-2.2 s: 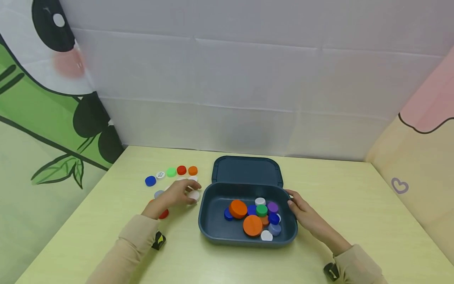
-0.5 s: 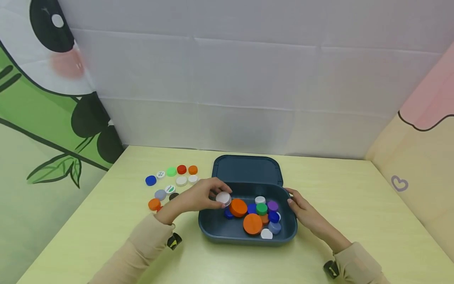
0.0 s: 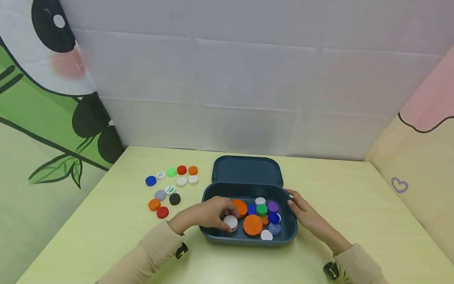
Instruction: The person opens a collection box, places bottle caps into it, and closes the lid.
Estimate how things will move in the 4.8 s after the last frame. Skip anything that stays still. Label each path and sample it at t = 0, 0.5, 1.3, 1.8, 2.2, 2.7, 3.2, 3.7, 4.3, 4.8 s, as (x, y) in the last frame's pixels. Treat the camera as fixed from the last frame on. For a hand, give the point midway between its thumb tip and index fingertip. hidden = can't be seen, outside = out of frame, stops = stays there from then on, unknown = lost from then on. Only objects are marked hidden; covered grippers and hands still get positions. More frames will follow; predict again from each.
red bottle cap: (162, 212) (162, 212) (162, 212) (162, 212) (162, 212) (162, 212) (162, 212) (163, 211) (164, 210) (170, 202)
left hand: (228, 224) (227, 229) (230, 222) (218, 200) (195, 192) (170, 200) (165, 207) (163, 209) (163, 209) (169, 201)

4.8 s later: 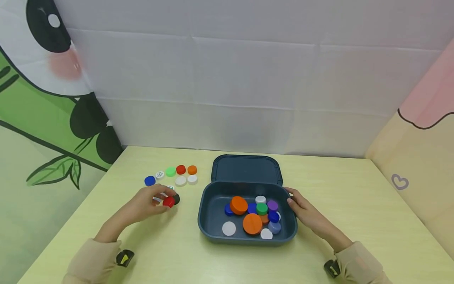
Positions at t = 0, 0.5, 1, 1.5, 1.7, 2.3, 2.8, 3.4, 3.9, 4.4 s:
red bottle cap: (168, 202) (194, 194) (219, 202) (229, 218) stops
left hand: (167, 201) (191, 195) (218, 203) (227, 218) (227, 219) (227, 210) (208, 187) (181, 188) (176, 192) (173, 196)

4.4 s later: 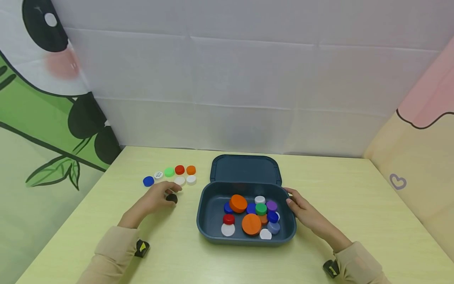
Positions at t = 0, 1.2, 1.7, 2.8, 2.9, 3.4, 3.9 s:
black bottle cap: (172, 198) (199, 186) (219, 196) hidden hidden hidden (221, 204)
left hand: (173, 196) (199, 188) (218, 198) (219, 206) (219, 206) (223, 201) (215, 181)

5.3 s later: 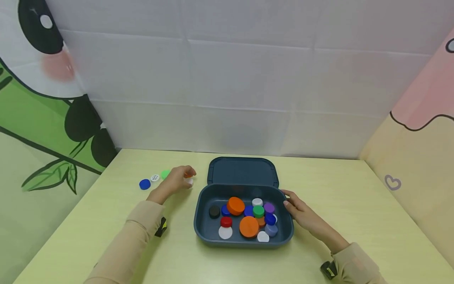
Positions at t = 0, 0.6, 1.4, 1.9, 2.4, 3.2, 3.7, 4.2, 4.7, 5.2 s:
small white bottle cap: (189, 181) (189, 182) (198, 170) (221, 185) (218, 215) stops
left hand: (188, 180) (186, 181) (197, 171) (220, 186) (217, 217) (215, 219) (214, 203) (198, 182) (186, 176) (180, 175)

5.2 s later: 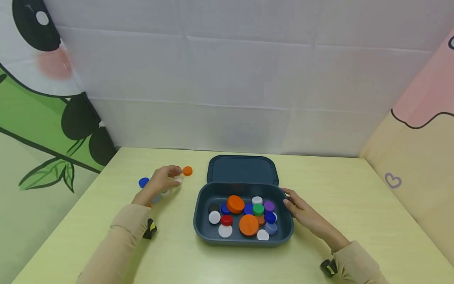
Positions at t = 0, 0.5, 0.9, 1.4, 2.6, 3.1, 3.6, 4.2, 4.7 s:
translucent white bottle cap: (177, 181) (177, 182) (178, 180) (194, 174) (216, 206) stops
left hand: (175, 177) (175, 182) (176, 179) (192, 175) (214, 209) (214, 209) (214, 200) (192, 182) (169, 183)

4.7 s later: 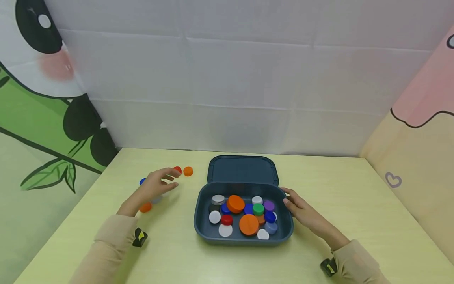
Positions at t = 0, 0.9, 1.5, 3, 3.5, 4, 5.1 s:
white bottle cap with green logo: hidden (164, 190) (167, 188) (221, 205) (220, 208) (221, 209) (224, 203)
left hand: (173, 180) (163, 189) (166, 187) (220, 205) (220, 209) (220, 206) (179, 183)

